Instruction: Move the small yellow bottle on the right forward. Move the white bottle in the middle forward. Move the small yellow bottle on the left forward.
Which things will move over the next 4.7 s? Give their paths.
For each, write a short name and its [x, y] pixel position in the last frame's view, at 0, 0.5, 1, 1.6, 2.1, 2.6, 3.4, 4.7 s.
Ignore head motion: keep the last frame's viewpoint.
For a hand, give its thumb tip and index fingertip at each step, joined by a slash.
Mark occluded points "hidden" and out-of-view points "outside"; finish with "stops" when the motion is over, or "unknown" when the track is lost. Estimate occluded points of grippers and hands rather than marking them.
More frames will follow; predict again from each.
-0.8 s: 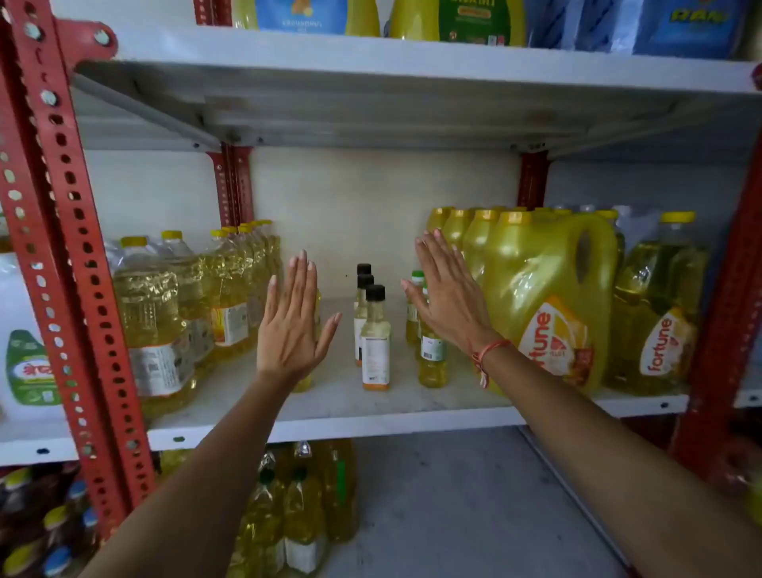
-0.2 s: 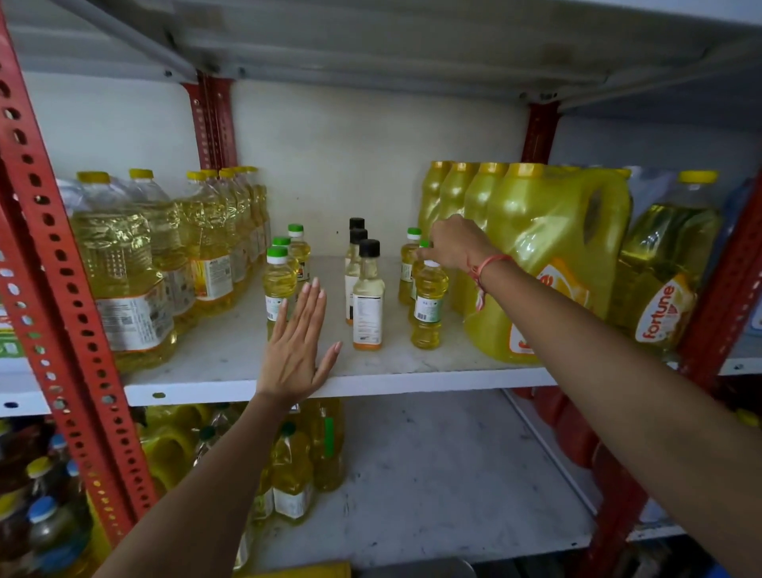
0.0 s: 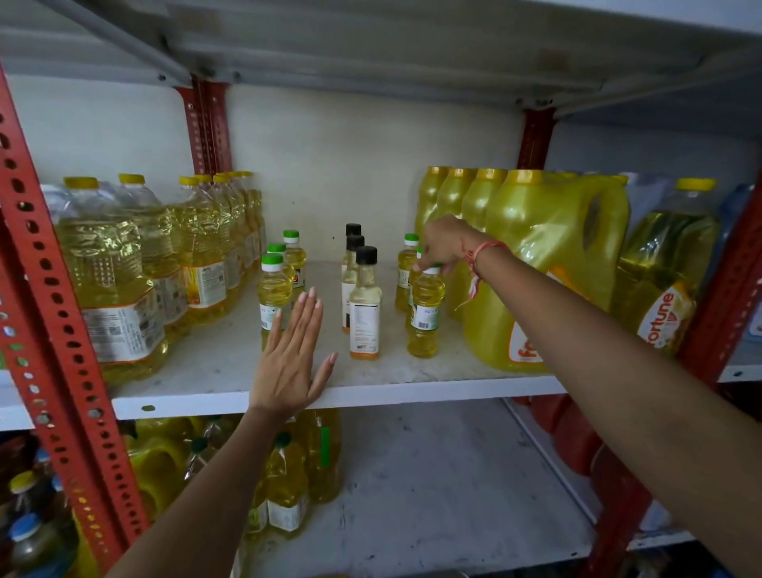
small yellow oil bottle with green cap: [425, 310] [430, 310] [440, 327] [433, 335] stops
white-labelled bottle with black cap: [366, 307] [366, 307] [366, 307] [366, 307] [359, 311] [352, 318] [355, 331] [355, 331]
small yellow oil bottle with green cap: [274, 300] [274, 300] [274, 300] [274, 300] [274, 300] [274, 300] [274, 300] [267, 323]
left hand: [336, 345]/[317, 300] [335, 345]/[317, 300] [333, 344]/[315, 302] [316, 345]/[294, 301] [277, 347]/[261, 300] [274, 347]/[260, 302] [238, 336]/[211, 291] [230, 340]/[211, 296]
right hand: [415, 271]/[431, 262] [432, 280]/[425, 268] [443, 291]/[433, 277] [396, 273]/[407, 258] [348, 269]/[362, 260] [353, 275]/[344, 264] [321, 277]/[332, 263] [255, 284]/[252, 272]

